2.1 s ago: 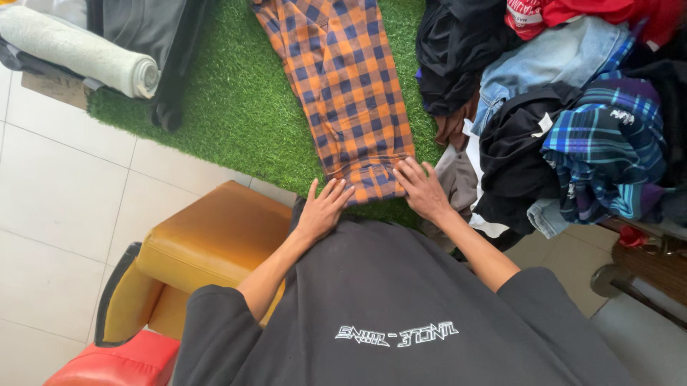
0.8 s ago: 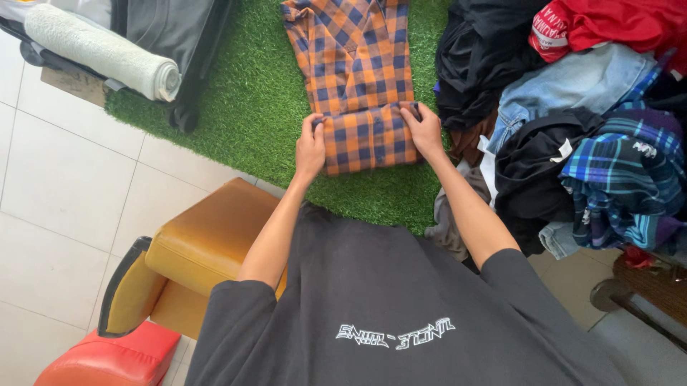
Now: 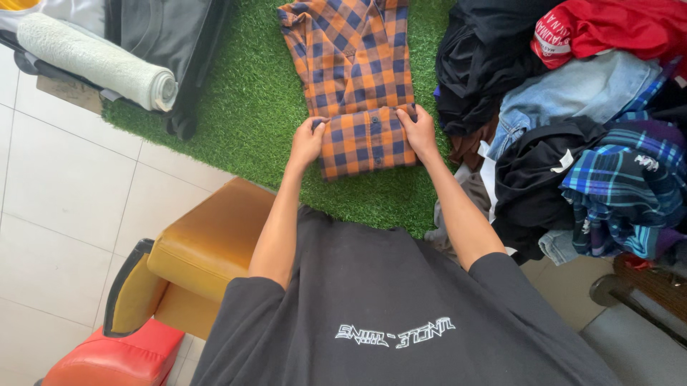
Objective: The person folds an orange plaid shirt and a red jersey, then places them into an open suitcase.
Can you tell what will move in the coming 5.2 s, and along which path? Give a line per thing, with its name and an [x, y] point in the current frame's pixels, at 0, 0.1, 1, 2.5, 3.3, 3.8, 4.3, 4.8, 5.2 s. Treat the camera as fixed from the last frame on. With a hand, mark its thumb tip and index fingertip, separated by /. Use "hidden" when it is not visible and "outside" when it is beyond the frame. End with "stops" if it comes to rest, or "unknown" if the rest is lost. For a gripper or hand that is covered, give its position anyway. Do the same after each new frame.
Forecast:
orange plaid shirt: [356, 84] [353, 85] [353, 82] [349, 86] [324, 121] [319, 129] [322, 129] [323, 131] [324, 122]
left hand: [323, 125]/[325, 120] [322, 128]/[323, 124] [331, 125]/[313, 110] [331, 147]/[302, 136] [263, 168]/[259, 149] [287, 186]/[301, 163] [281, 181]/[283, 149] [230, 194]/[264, 171] [241, 173]/[263, 164]
right hand: [398, 110]/[398, 109] [399, 112]/[399, 111] [410, 112]/[427, 95] [400, 136]/[422, 125] [322, 205]/[330, 195] [282, 185]/[296, 163] [296, 194]/[318, 171] [313, 235]/[322, 198] [334, 225]/[323, 200]

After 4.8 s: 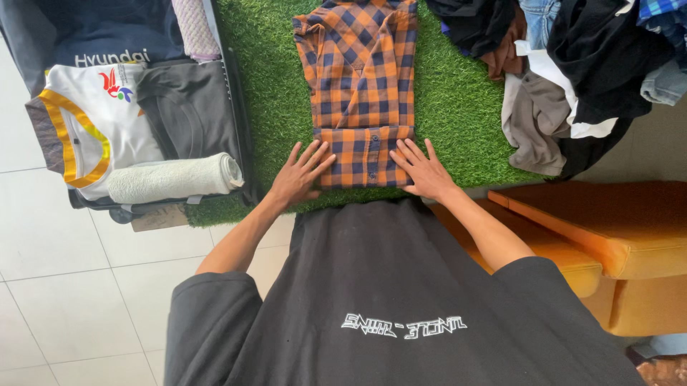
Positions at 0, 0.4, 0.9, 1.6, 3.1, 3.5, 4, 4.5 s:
orange plaid shirt: [362, 90] [359, 79] [359, 50] [355, 61] [354, 86] [356, 89] [354, 69] [353, 54]
left hand: [317, 193]/[333, 155] [317, 166]/[329, 149] [320, 86]/[320, 85] [324, 143]/[327, 126] [339, 162]/[344, 131] [313, 179]/[339, 162] [315, 140]/[326, 122] [316, 75]/[304, 72]
right hand: [403, 189]/[392, 152] [418, 166]/[395, 152] [408, 88]/[405, 86] [402, 138]/[394, 115] [383, 152]/[379, 126] [414, 168]/[392, 156] [405, 134]/[397, 126] [396, 75]/[400, 75]

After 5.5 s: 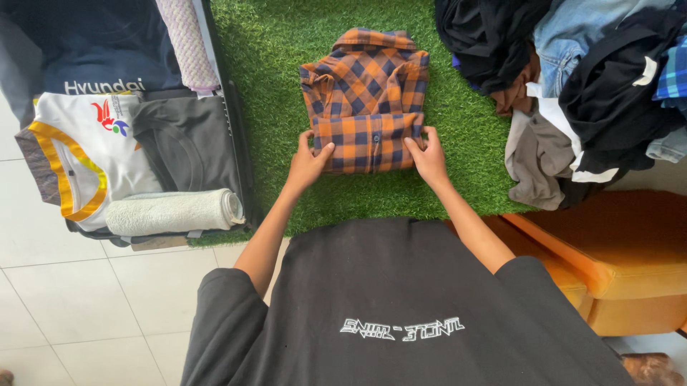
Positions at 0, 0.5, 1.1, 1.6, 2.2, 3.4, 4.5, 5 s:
orange plaid shirt: [366, 103] [370, 97] [365, 97] [370, 113] [365, 152] [358, 154] stops
left hand: [332, 147]/[313, 131] [364, 141]/[360, 113] [363, 138]/[349, 108] [322, 86]/[325, 75] [331, 173]/[335, 163] [344, 164]/[336, 167] [328, 152]/[314, 128] [353, 161]/[337, 138]
right hand: [408, 141]/[418, 132] [367, 144]/[371, 117] [368, 132]/[373, 108] [421, 79]/[425, 67] [409, 172]/[399, 165] [368, 139]/[376, 130] [405, 120]/[418, 94] [369, 144]/[379, 117]

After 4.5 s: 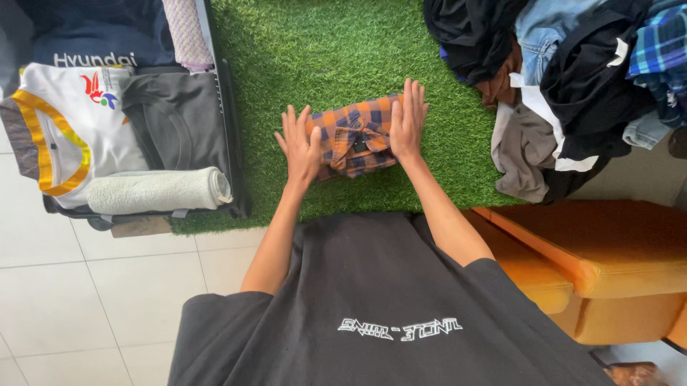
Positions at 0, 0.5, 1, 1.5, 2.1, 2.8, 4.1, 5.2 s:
orange plaid shirt: [355, 136] [352, 134] [352, 136] [351, 135] [371, 115] [356, 117] stops
left hand: [321, 130]/[308, 108] [345, 143]/[330, 119] [344, 131]/[327, 111] [357, 120]/[352, 93] [367, 128]/[362, 108] [330, 144]/[327, 137] [321, 116]/[325, 111] [379, 92]/[373, 86]
right hand: [396, 103]/[409, 80] [361, 127]/[372, 102] [377, 104]/[391, 84] [360, 111]/[366, 88] [427, 144]/[432, 133] [403, 129]/[415, 109] [344, 138]/[342, 124] [379, 126]/[384, 119]

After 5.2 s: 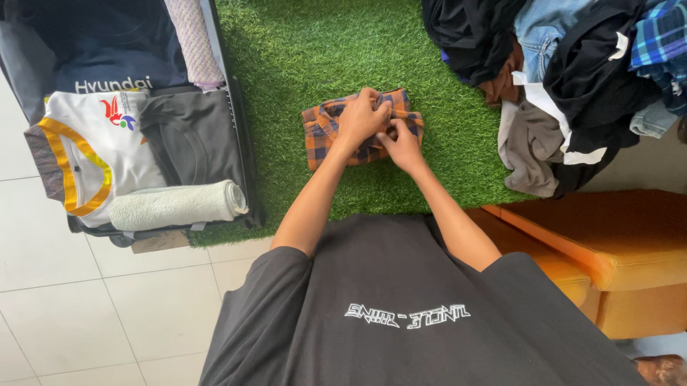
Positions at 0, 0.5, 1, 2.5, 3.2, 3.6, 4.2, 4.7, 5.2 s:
orange plaid shirt: [362, 129] [364, 132] [363, 133] [165, 131] [71, 25] [88, 22] [60, 21] [70, 18] [67, 14]
left hand: [382, 102]/[376, 96] [363, 131]/[358, 111] [330, 144]/[299, 134] [117, 130]/[106, 119] [30, 30]/[15, 12] [59, 38]/[18, 8] [78, 26]/outside [78, 24]/outside [83, 28]/outside
right hand: [382, 134]/[387, 127] [396, 134]/[404, 115] [408, 130]/[424, 115] [237, 122]/[242, 96] [145, 19]/outside [153, 23]/outside [94, 28]/outside [99, 32]/outside [106, 38]/outside

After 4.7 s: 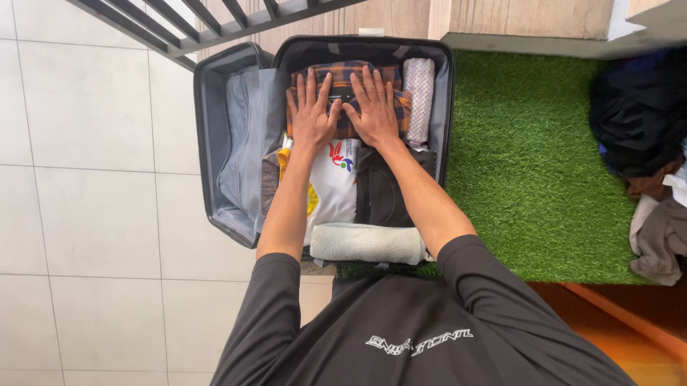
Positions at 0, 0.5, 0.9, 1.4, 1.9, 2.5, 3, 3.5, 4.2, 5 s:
red jersey: outside outside outside outside outside outside outside outside outside [638, 175]
left hand: [339, 101]/[327, 73] [340, 104]/[326, 72] [339, 109]/[319, 71] [335, 107]/[316, 71] [381, 128]/[374, 98] [501, 229]/[500, 203] [499, 264]/[513, 239] [508, 252]/[510, 241] [506, 240]/[505, 233] [590, 200]/[599, 195]
right hand: [344, 106]/[355, 74] [346, 111]/[354, 75] [360, 107]/[378, 77] [358, 105]/[377, 73] [378, 139]/[391, 106] [496, 223]/[507, 201] [518, 258]/[521, 238] [523, 246]/[518, 234] outside [608, 274]/[608, 278]

